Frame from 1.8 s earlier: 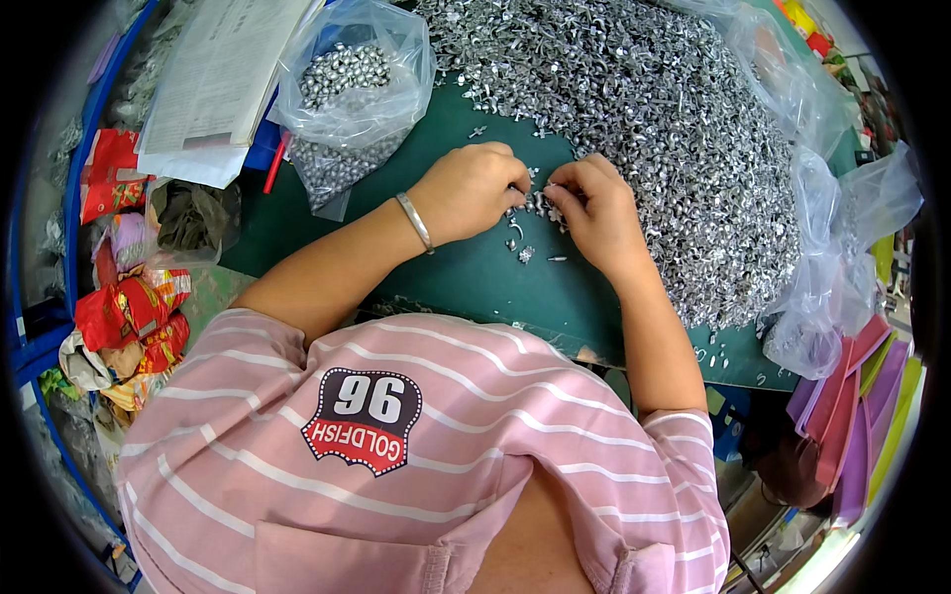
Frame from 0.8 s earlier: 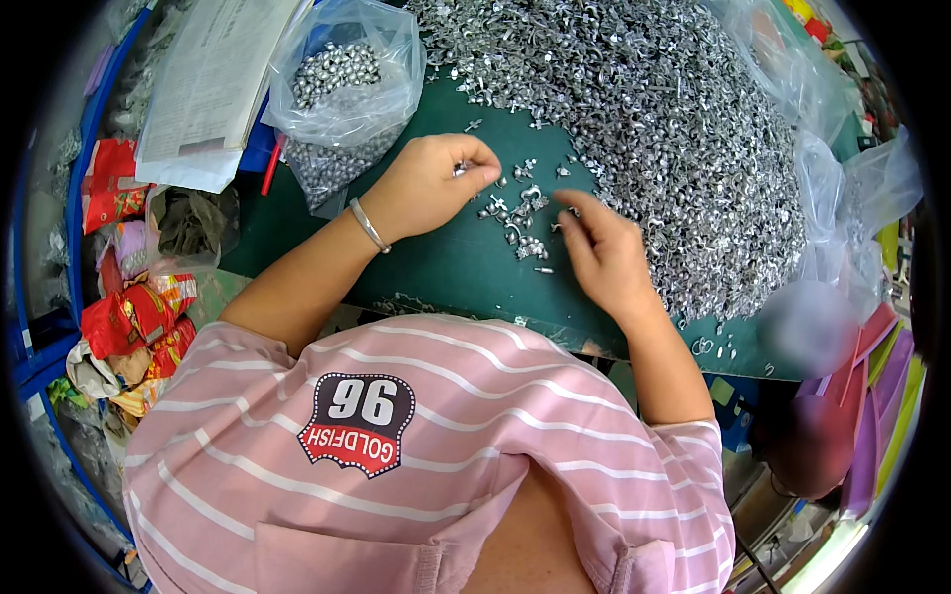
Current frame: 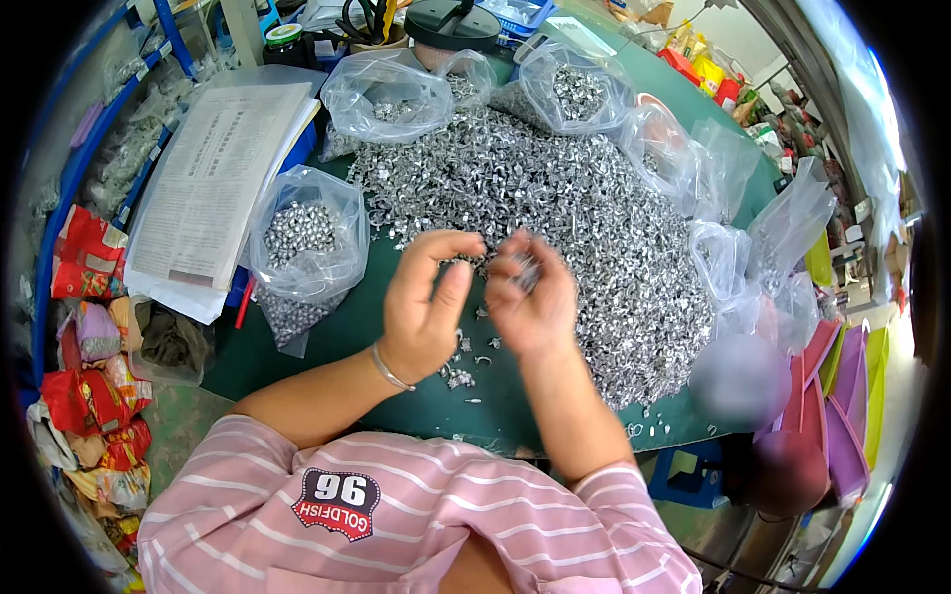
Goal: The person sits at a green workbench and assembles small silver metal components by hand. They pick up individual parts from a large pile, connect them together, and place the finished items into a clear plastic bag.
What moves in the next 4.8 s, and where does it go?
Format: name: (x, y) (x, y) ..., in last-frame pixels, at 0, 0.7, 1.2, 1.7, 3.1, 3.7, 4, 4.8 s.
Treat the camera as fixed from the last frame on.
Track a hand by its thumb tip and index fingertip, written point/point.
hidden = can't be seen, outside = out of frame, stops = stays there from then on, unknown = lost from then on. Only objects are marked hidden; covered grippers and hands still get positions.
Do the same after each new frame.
curved silver metal piece: hidden (483, 359) (481, 357) (456, 335) hidden hidden hidden hidden
left hand: (465, 267)/(476, 250) (416, 309)/(424, 301) (450, 389)/(452, 376) (448, 307)/(458, 319) (465, 359)/(470, 346) (450, 334)/(452, 330) (430, 345)/(435, 336) (434, 338)/(432, 324)
right hand: (547, 236)/(528, 234) (494, 301)/(484, 294) (494, 343)/(487, 337) (478, 335)/(477, 328) (489, 367)/(484, 359) (751, 273)/(755, 268) (532, 347)/(529, 334) (459, 325)/(443, 336)

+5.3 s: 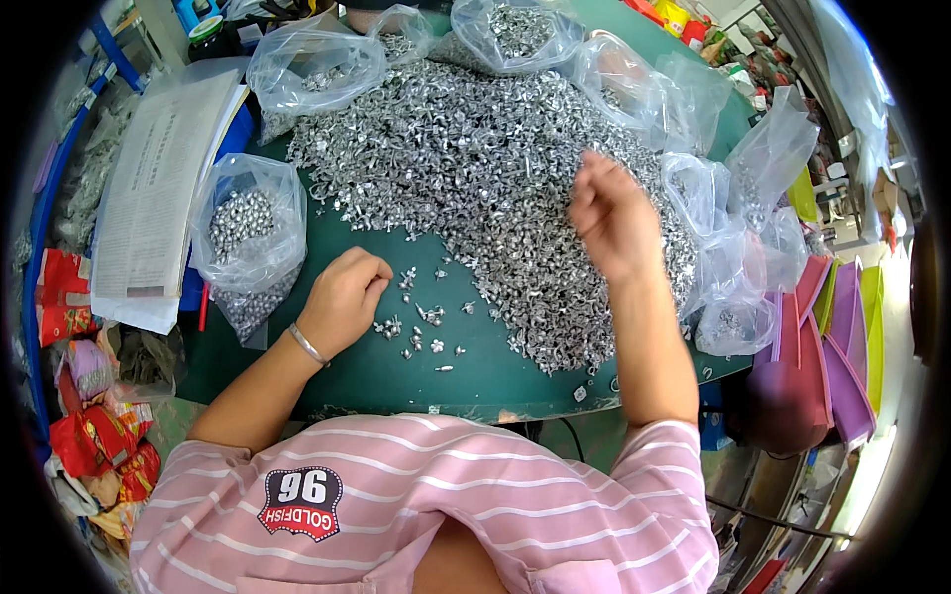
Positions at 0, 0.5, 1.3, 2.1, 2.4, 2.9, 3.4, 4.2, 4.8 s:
left hand: (378, 279)/(381, 276) (379, 277)/(390, 270) (393, 297)/(391, 292) (390, 311)/(388, 307) (395, 329)/(392, 321) (402, 326)/(402, 319) (387, 330)/(386, 320) (402, 318)/(400, 308) (422, 361)/(422, 352)
right hand: (598, 164)/(588, 153) (541, 176)/(533, 163) (445, 329)/(440, 318) (438, 321)/(431, 314) (433, 331)/(427, 324) (422, 334)/(422, 324) (485, 311)/(483, 305) (468, 358)/(467, 349) (493, 304)/(496, 298)

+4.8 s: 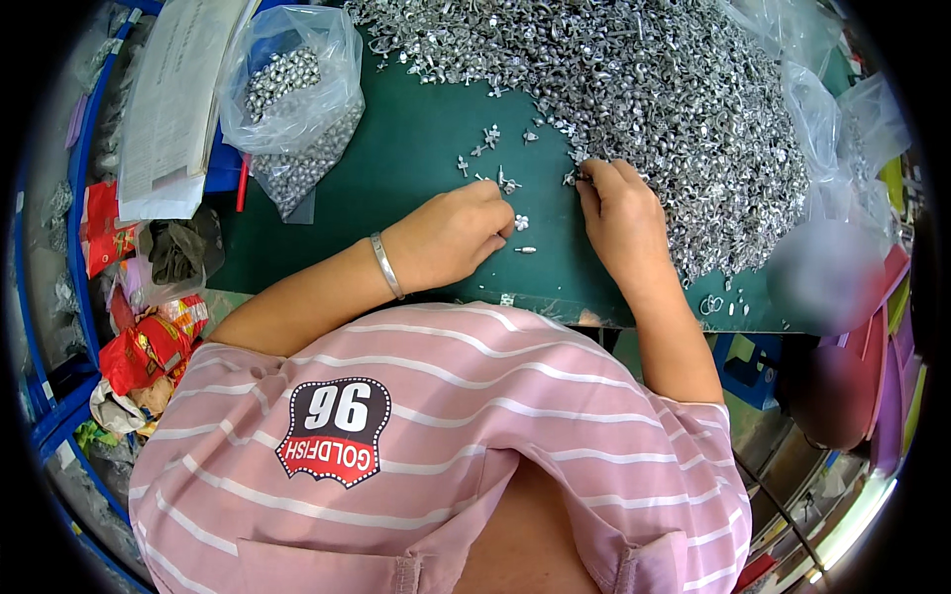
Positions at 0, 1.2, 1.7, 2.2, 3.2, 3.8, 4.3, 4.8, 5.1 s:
bunch of small silver cross charms: hidden hidden hidden hidden hidden (571, 180) (546, 235) (591, 200) (554, 229)
left hand: (498, 241)/(500, 230) (550, 136)/(563, 154) outside/(258, 47) (482, 159)/(486, 147) (465, 169)/(471, 157) (476, 197)/(481, 184) (486, 203)/(493, 196) (486, 228)/(489, 211) (509, 191)/(518, 168)
right hand: (589, 183)/(593, 177) (632, 140)/(617, 128) (613, 155)/(596, 145) (528, 195)/(526, 177) (534, 168)/(521, 152) (570, 153)/(558, 160) (539, 185)/(512, 209) (589, 157)/(567, 184) (561, 174)/(529, 206)

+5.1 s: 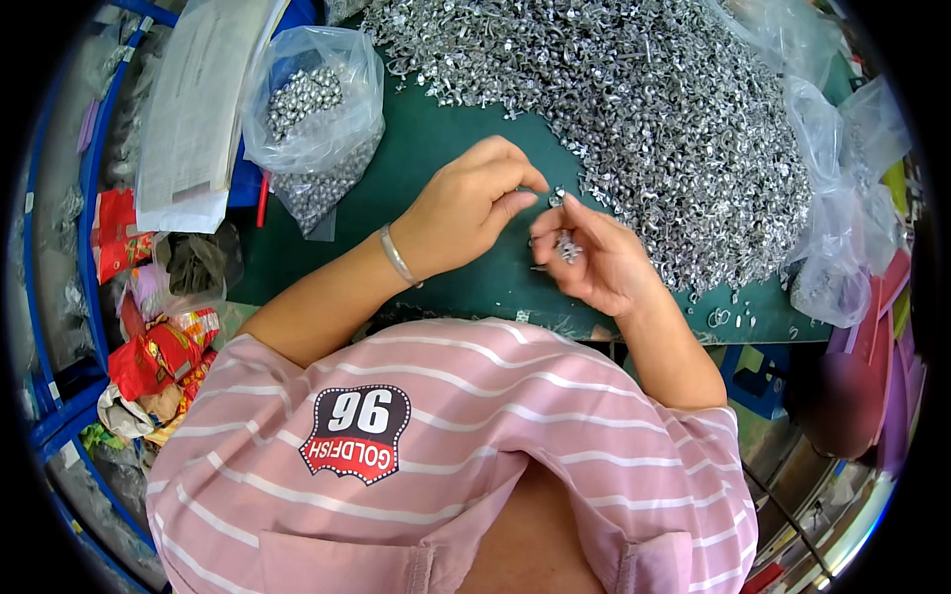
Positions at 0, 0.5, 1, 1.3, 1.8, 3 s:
silver spindle-shaped metal piece: (544, 259) (550, 246) (556, 231) (518, 181) hidden hidden
silver spindle-shaped metal piece: (526, 205) (541, 217) (556, 229) (518, 174) hidden hidden
left hand: (524, 212)/(533, 190) (534, 268)/(544, 258) (541, 217)/(558, 222) (485, 112)/(566, 147) (399, 114)/(521, 137) (384, 145)/(458, 148)
right hand: (574, 195)/(544, 226) (791, 245)/(775, 242) (860, 265)/(862, 256) (775, 196)/(795, 175) (499, 213)/(470, 191) (625, 75)/(585, 62)

